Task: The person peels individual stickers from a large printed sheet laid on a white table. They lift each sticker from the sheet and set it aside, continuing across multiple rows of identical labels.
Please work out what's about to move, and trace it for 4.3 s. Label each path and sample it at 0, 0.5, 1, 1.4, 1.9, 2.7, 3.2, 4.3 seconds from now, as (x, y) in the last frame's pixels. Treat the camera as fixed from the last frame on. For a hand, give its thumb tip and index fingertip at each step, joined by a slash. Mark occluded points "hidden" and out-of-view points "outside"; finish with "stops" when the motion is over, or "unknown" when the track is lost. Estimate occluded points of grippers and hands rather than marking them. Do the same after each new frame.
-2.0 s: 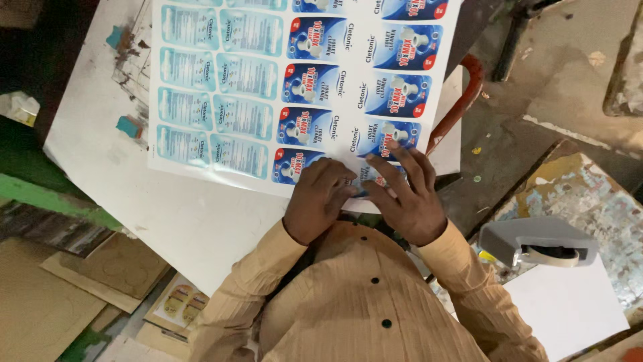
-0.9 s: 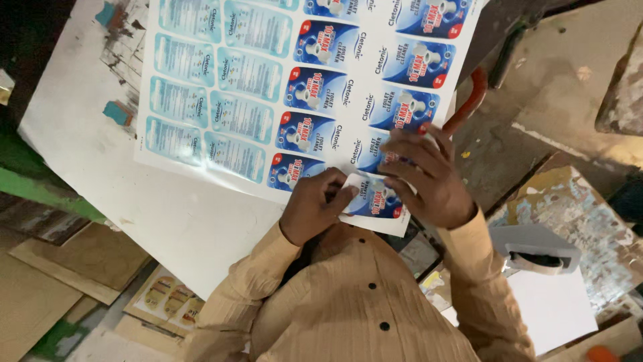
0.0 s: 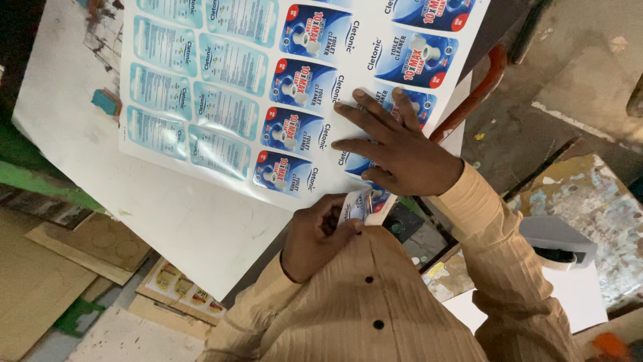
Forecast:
blue toilet cleaner sticker: (360, 206) (392, 226) (357, 219) (429, 161) (433, 161) (433, 161) (433, 161) hidden
blue toilet cleaner sticker: (357, 163) (357, 163) (357, 163) (357, 163) (357, 163) (401, 151) (375, 159) (441, 159)
left hand: (361, 223)/(354, 197) (380, 246)/(388, 228) (331, 236)/(336, 207) (378, 182)/(364, 159) (386, 190)/(389, 173) (389, 175)/(387, 169) (345, 169)/(344, 161) (322, 162)/(331, 139)
right hand: (363, 174)/(335, 150) (365, 175)/(337, 150) (367, 222)/(364, 207) (420, 140)/(435, 139) (401, 184)/(392, 179) (406, 176)/(395, 181) (406, 173)/(397, 172) (440, 138)/(437, 144)

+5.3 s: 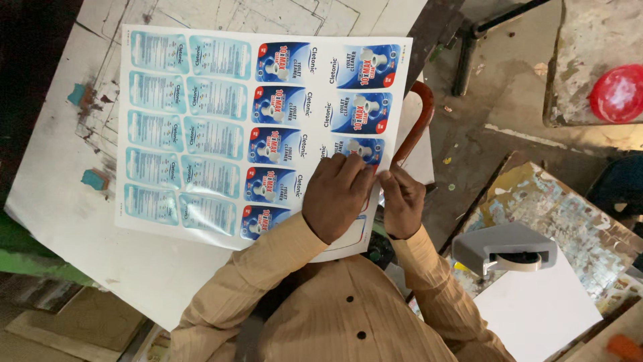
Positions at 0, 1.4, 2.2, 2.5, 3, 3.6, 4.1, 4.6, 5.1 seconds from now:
large printed sticker sheet: (247, 144) (246, 141) (291, 91) (280, 96) (276, 105) (266, 100) (263, 99) (254, 101) (252, 102)
blue toilet cleaner sticker: (354, 151) (354, 151) (354, 151) (354, 151) (294, 207) (286, 210) (280, 207) (272, 203) (280, 210)
left hand: (369, 181)/(369, 170) (366, 155)/(376, 145) (299, 181)/(296, 157) (319, 239)/(316, 221) (310, 244)/(312, 234) (286, 220)/(282, 214) (286, 237)/(280, 234) (298, 250)/(291, 243) (264, 227)/(261, 207)
right hand: (387, 175)/(375, 173) (392, 150)/(381, 163) (352, 228)/(344, 223) (346, 243)/(337, 231) (341, 243)/(332, 242) (327, 263)/(328, 268) (307, 209)/(303, 196) (289, 195)/(280, 178) (280, 201)/(281, 186)

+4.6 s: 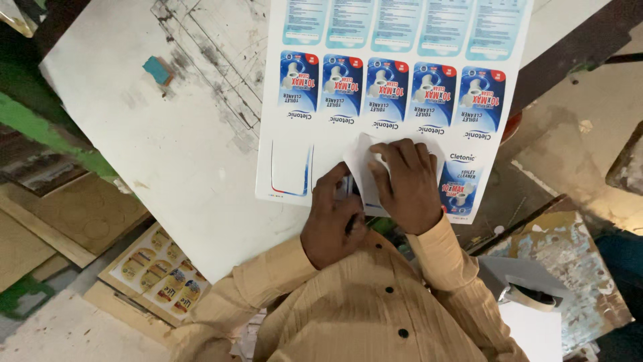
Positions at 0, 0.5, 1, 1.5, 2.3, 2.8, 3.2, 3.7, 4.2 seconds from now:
large printed sticker sheet: (392, 55) (384, 55) (382, 56) (381, 57) (378, 56) (395, 63) (392, 63) (392, 63) (384, 62)
blue toilet cleaner sticker: (364, 169) (377, 178) (379, 188) (373, 185) (487, 225) hidden hidden hidden hidden
blue toilet cleaner sticker: (423, 179) (423, 179) (423, 179) (423, 179) (423, 179) (423, 179) (423, 179) (423, 179) (410, 179)
left hand: (360, 223)/(358, 213) (335, 188)/(341, 167) (340, 196)/(348, 185) (344, 212)/(351, 204) (334, 206)/(347, 198) (386, 207)/(402, 193) (422, 226)/(431, 208) (419, 220)/(425, 211) (420, 222)/(421, 212)
right hand: (377, 166)/(375, 145) (366, 169)/(373, 155) (369, 187)/(376, 178) (368, 183)/(372, 171) (489, 217)/(509, 195) (421, 222)/(407, 204) (426, 221)/(416, 212) (417, 221)/(412, 213) (415, 220)/(412, 213)

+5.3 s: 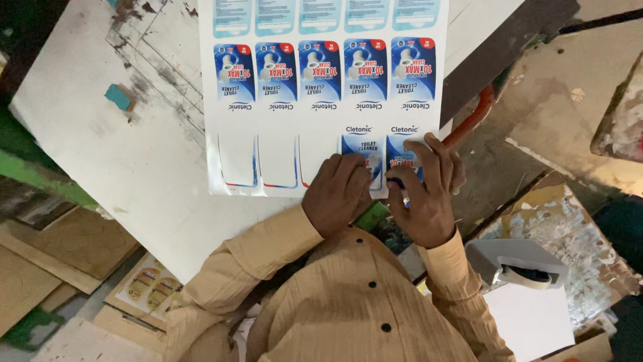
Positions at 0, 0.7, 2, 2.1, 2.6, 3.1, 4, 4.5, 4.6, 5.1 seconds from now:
large printed sticker sheet: (320, 37) (320, 37) (320, 40) (323, 41) (327, 39) (334, 38) (330, 40) (324, 43) (322, 48) (291, 57)
blue toilet cleaner sticker: (361, 159) (358, 157) (442, 163) (441, 167) (435, 169) stops
blue toilet cleaner sticker: (404, 156) (404, 156) (404, 156) (404, 156) (404, 156) (404, 156) (404, 156) (400, 169) (387, 173) (347, 189)
left hand: (363, 189)/(365, 175) (330, 166)/(328, 159) (329, 200)/(334, 184) (342, 208)/(350, 193) (419, 207)/(424, 190) (426, 211)/(424, 191) (426, 199)/(422, 186) (396, 195)/(393, 185) (385, 201)/(383, 189) (344, 216)/(340, 206)
right hand: (394, 179)/(391, 175) (388, 182)/(384, 178) (416, 178)/(421, 159) (426, 191)/(434, 170) (427, 203)/(416, 199) (433, 207)/(416, 199) (426, 201)/(418, 197) (415, 200)/(410, 194) (426, 214)/(427, 189) (361, 209)/(378, 165)

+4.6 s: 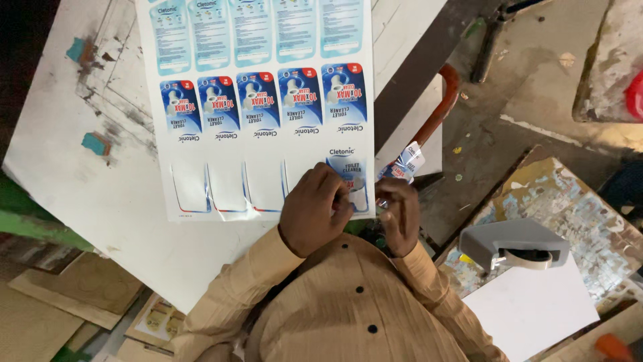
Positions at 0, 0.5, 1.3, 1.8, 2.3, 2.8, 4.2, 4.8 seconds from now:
large printed sticker sheet: (253, 67) (229, 80) (217, 89) (247, 88) (252, 88) (252, 85) (244, 121) (228, 117)
blue toilet cleaner sticker: (347, 175) (317, 196) (364, 185) stops
left hand: (346, 203)/(341, 192) (310, 225)/(302, 215) (279, 216)/(281, 205) (318, 221)/(325, 203) (338, 225)/(344, 214) (340, 216)/(352, 207) (329, 210)/(313, 175) (298, 208)/(285, 190)
right hand: (386, 211)/(385, 185) (328, 214)/(336, 169) (347, 223)/(338, 215) (358, 231)/(349, 224) (356, 231)/(346, 221) (360, 221)/(351, 215) (352, 191)/(356, 181) (338, 192)/(330, 186)

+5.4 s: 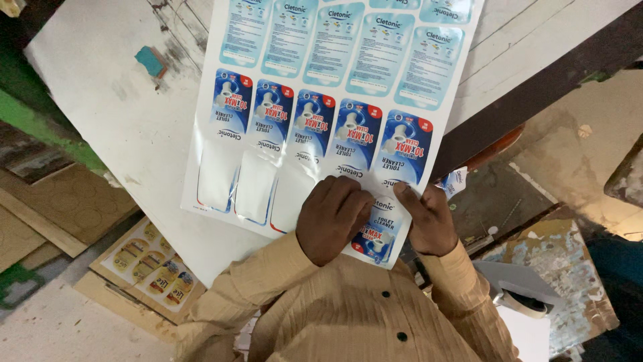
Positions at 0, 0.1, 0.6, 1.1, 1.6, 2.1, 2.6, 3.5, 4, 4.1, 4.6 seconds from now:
large printed sticker sheet: (320, 87) (318, 83) (310, 74) (311, 77) (317, 74) (316, 75) (316, 75) (318, 71) (310, 44) stops
blue toilet cleaner sticker: (377, 230) (377, 225) (367, 215) (358, 215) (355, 230) (354, 243) (352, 241) (362, 226) (368, 184) (369, 180) (366, 179)
left hand: (367, 208)/(369, 197) (369, 207)/(366, 199) (370, 193)/(364, 171) (382, 195)/(374, 178) (385, 193)/(381, 179) (391, 199)/(383, 189) (387, 199)/(385, 190) (374, 209)/(388, 185) (386, 173)/(376, 163) (386, 170)/(380, 157) (387, 161)/(372, 160)
right hand: (399, 187)/(387, 189) (397, 179)/(387, 176) (367, 216)/(396, 162) (379, 215)/(399, 166) (408, 173)/(398, 161) (406, 179)/(396, 164) (402, 181)/(394, 173) (410, 174)/(404, 162) (403, 177)/(410, 162) (403, 178)/(407, 163) (405, 172)/(405, 162)

